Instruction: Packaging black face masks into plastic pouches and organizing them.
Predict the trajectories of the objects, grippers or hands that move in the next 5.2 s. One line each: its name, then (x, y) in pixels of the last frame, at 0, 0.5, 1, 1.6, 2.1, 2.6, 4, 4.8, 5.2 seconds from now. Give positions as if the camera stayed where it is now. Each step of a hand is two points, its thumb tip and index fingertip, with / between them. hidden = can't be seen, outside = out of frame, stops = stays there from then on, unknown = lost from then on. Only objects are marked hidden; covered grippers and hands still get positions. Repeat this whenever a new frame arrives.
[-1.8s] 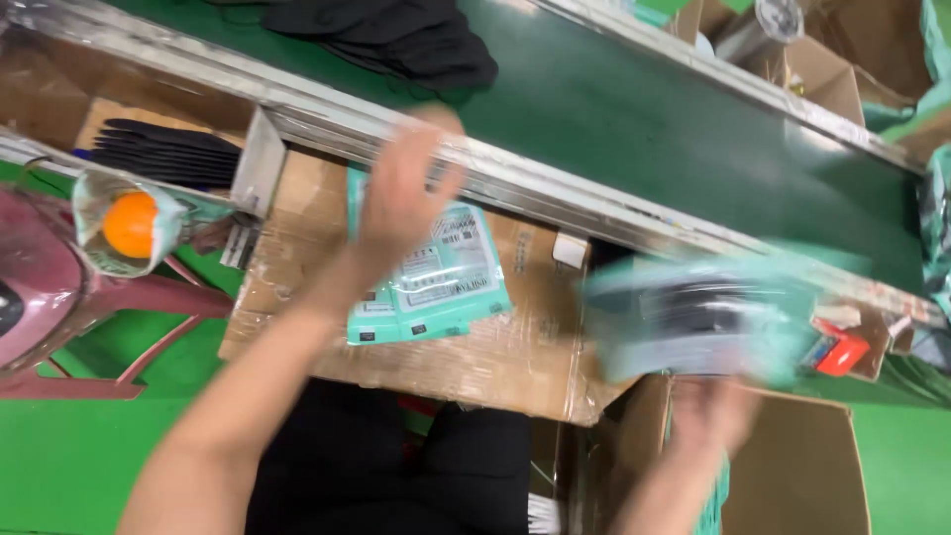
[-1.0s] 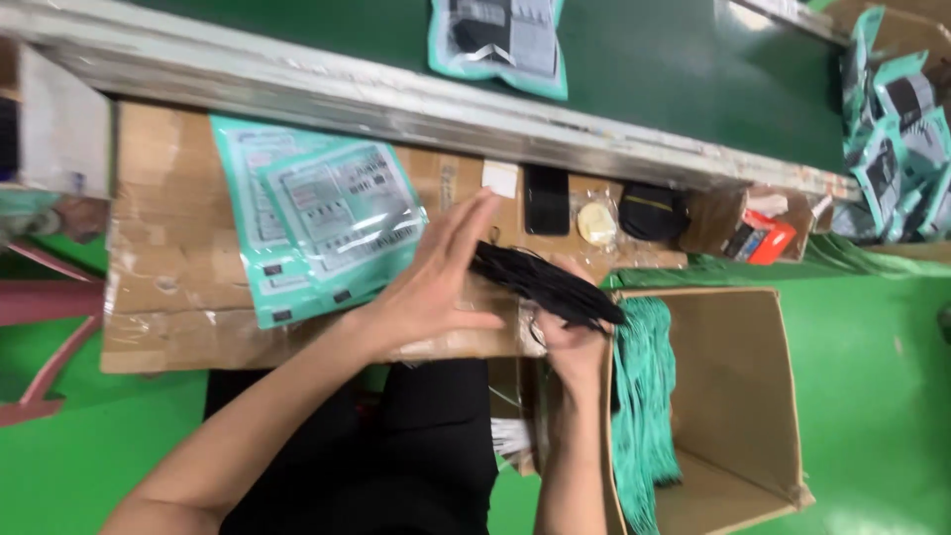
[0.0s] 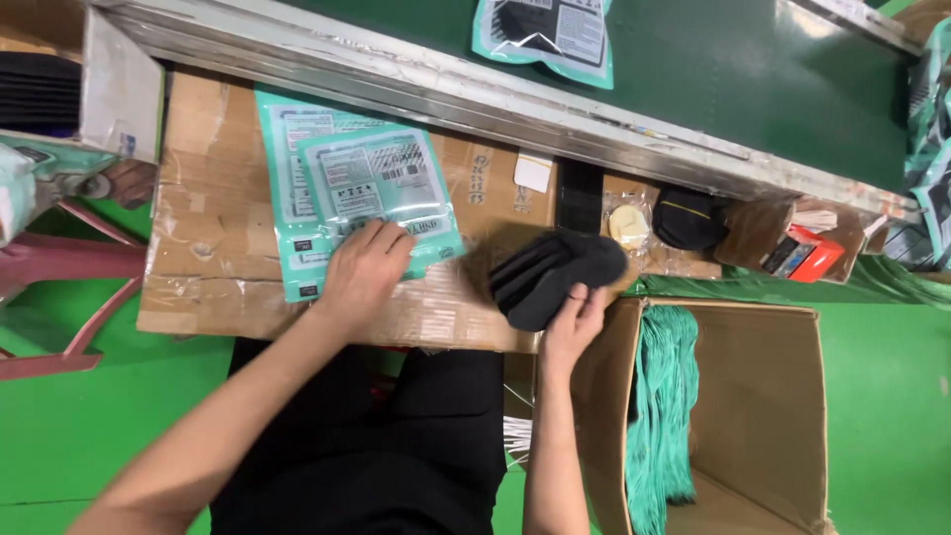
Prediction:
stack of black face masks: (553, 276) (440, 279) (437, 290) (426, 227) (402, 262) (356, 330) (615, 207) hidden hidden
teal printed plastic pouch: (379, 198) (385, 199) (397, 218) (357, 166) (370, 224) (387, 305) (620, 211) hidden hidden
round pale snack in clear wrapper: (629, 226) (629, 226) (629, 226) (629, 226) hidden hidden hidden (592, 196) (566, 228)
left hand: (405, 261)/(416, 244) (402, 267)/(413, 239) (409, 283)/(410, 269) (376, 256)/(373, 228) unknown
right hand: (575, 284)/(581, 266) (469, 264)/(469, 247) (461, 265)/(474, 260) (446, 273)/(442, 258) unknown

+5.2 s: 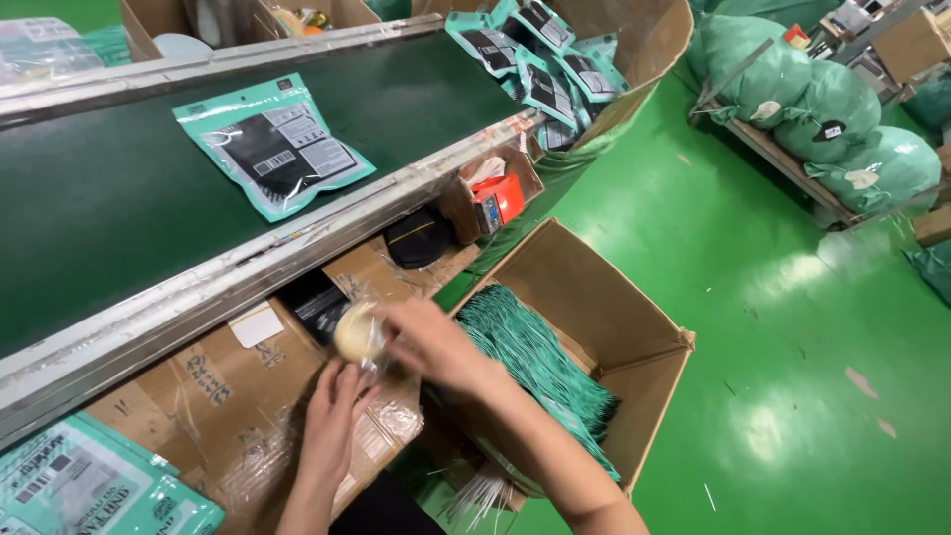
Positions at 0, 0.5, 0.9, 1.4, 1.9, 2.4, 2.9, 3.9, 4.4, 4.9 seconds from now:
round pale snack in clear wrapper: (360, 333) (360, 356) (358, 360) (360, 367) (343, 370) (351, 366) (354, 366) (335, 373) (398, 295) (388, 284)
left hand: (352, 373)/(345, 355) (352, 371)/(353, 353) (348, 375)/(346, 355) (353, 380)/(348, 361) (341, 380)/(338, 363) (348, 379)/(345, 361) (354, 382)/(349, 365) (321, 403)/(310, 381) outside (3, 415)/(27, 354)
right hand: (391, 344)/(376, 305) (399, 356)/(384, 344) (406, 339)/(391, 327) (396, 354)/(387, 321) (397, 350)/(379, 355) (386, 378)/(360, 369) (379, 376)/(373, 366) (361, 383)/(368, 327) (419, 294)/(437, 265) (342, 377)/(346, 352)

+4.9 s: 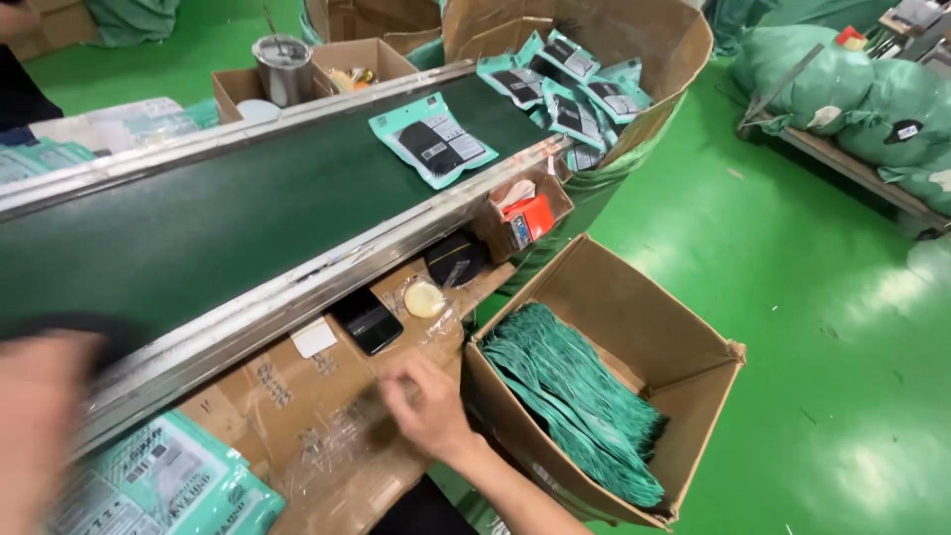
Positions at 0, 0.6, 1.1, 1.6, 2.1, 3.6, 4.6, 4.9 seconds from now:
stack of black face masks: (82, 342) (367, 432) (407, 410) (337, 431) (319, 468) (349, 442) (361, 498) (349, 514)
teal printed plastic pouch: (163, 487) (163, 487) (163, 487) (166, 466) (191, 413) (297, 431) (319, 464) (312, 480)
left hand: (127, 398)/(148, 351) (380, 474)/(304, 399) (385, 439)/(351, 393) (214, 489)/(214, 472) (241, 454)/(241, 430) (311, 453)/(308, 432) (294, 454)/(298, 447) (273, 473)/(277, 464)
right hand: (382, 392)/(387, 369) (379, 447)/(385, 375) (413, 436)/(422, 382) (349, 411)/(347, 394) (313, 442)/(329, 430) (372, 424)/(378, 395) (407, 409)/(407, 411) (389, 420)/(393, 424)

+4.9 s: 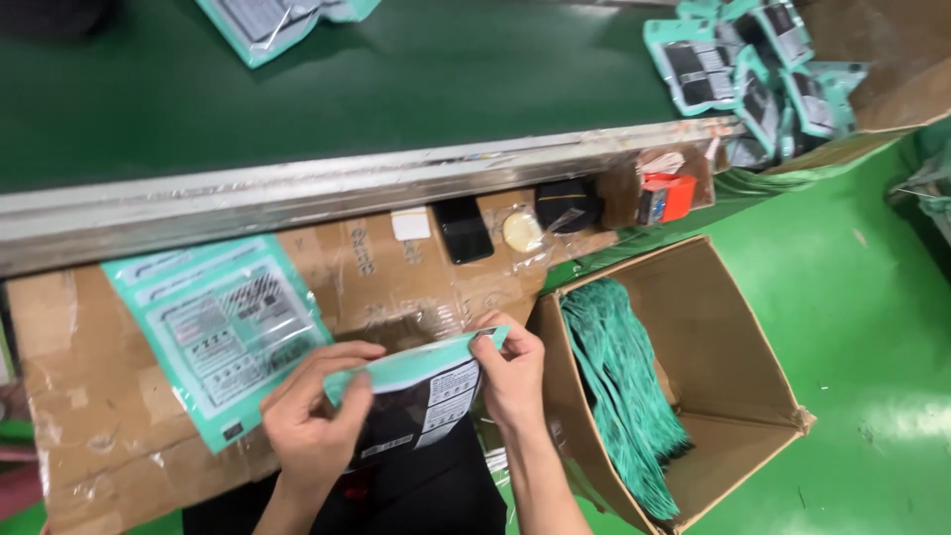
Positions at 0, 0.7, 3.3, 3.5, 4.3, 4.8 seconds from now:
stack of black face masks: (409, 416) (374, 412) (388, 369) hidden hidden hidden
teal printed plastic pouch: (416, 398) (387, 403) (404, 348) (624, 76) hidden hidden
stack of black face masks: (52, 15) (52, 15) (52, 15) (52, 15) (44, 21) (445, 338)
left hand: (359, 370)/(365, 362) (329, 370)/(325, 364) unknown
right hand: (470, 340)/(475, 346) (446, 360)/(454, 350) (461, 337)/(448, 321) (569, 224)/(563, 213) (459, 319)/(451, 314) (458, 341)/(472, 289)

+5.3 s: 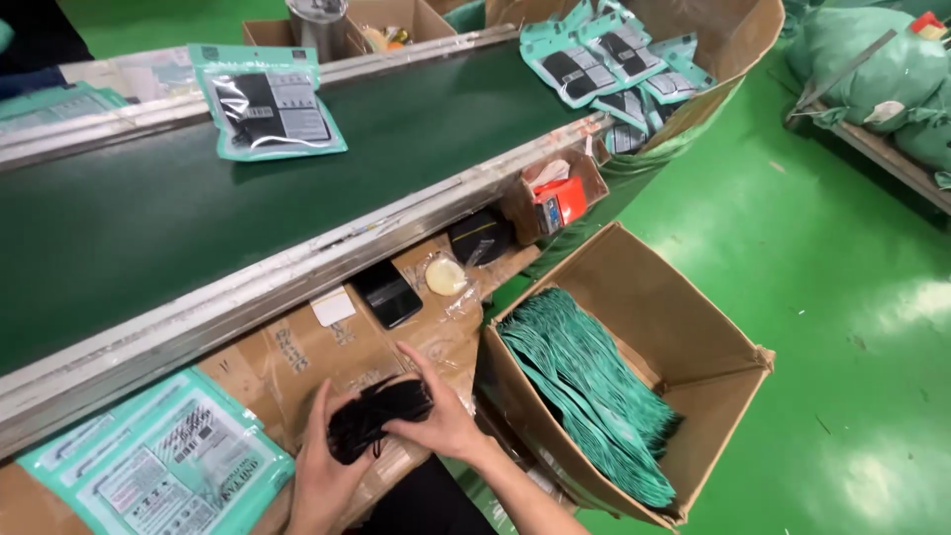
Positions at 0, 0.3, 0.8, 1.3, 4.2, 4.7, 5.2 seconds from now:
stack of black face masks: (379, 415) (376, 416) (414, 402) (332, 432) (380, 493) (359, 448) hidden
teal printed plastic pouch: (171, 468) (171, 468) (171, 468) (181, 446) (382, 487) (345, 445) hidden
left hand: (383, 446)/(328, 380) (383, 436)/(334, 377) (391, 443)/(349, 390) (263, 515)/(272, 478) unknown
right hand: (383, 437)/(400, 342) (379, 438)/(394, 344) (452, 400)/(452, 377) (365, 406)/(374, 387) (369, 455)/(369, 449) (397, 425)/(392, 387) (309, 445)/(310, 411)

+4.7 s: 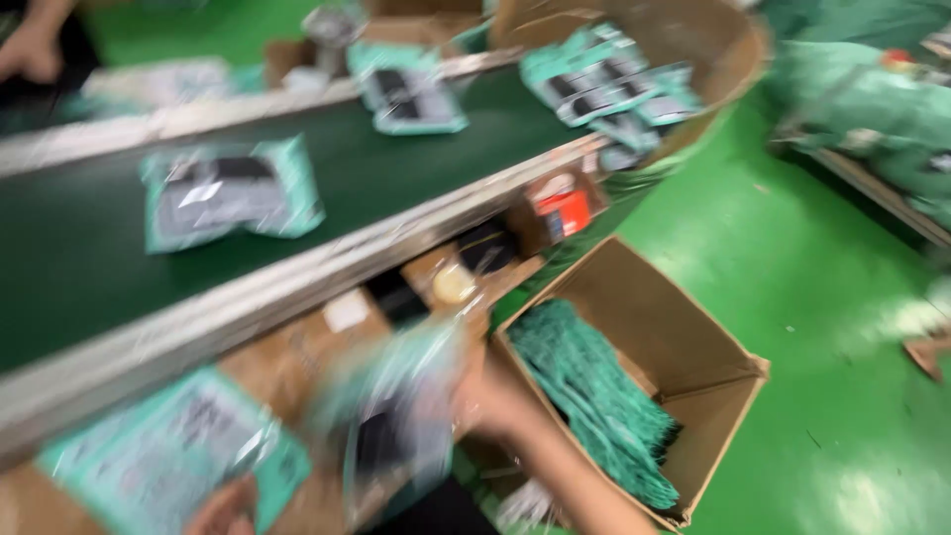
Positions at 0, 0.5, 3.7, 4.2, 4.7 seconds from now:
stack of empty teal pouches: (171, 458) (215, 417) (247, 402) stops
right hand: (423, 412)/(418, 376) (334, 428)/(335, 396) (346, 353)/(330, 348) (356, 333)/(340, 325) (356, 342)/(342, 338)

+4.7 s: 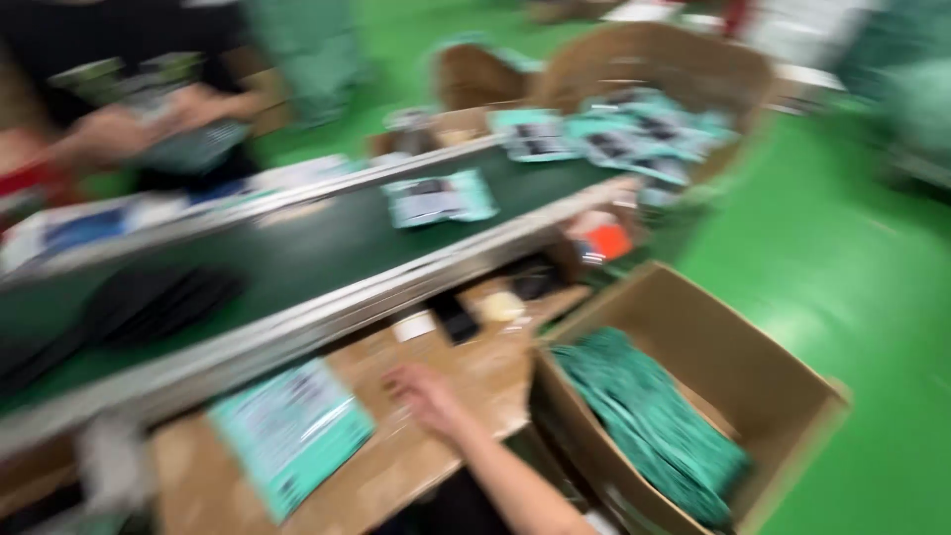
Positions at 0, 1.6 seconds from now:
stack of black face masks: (161, 303) (453, 429)
right hand: (405, 378)/(394, 374) (470, 446)/(479, 385)

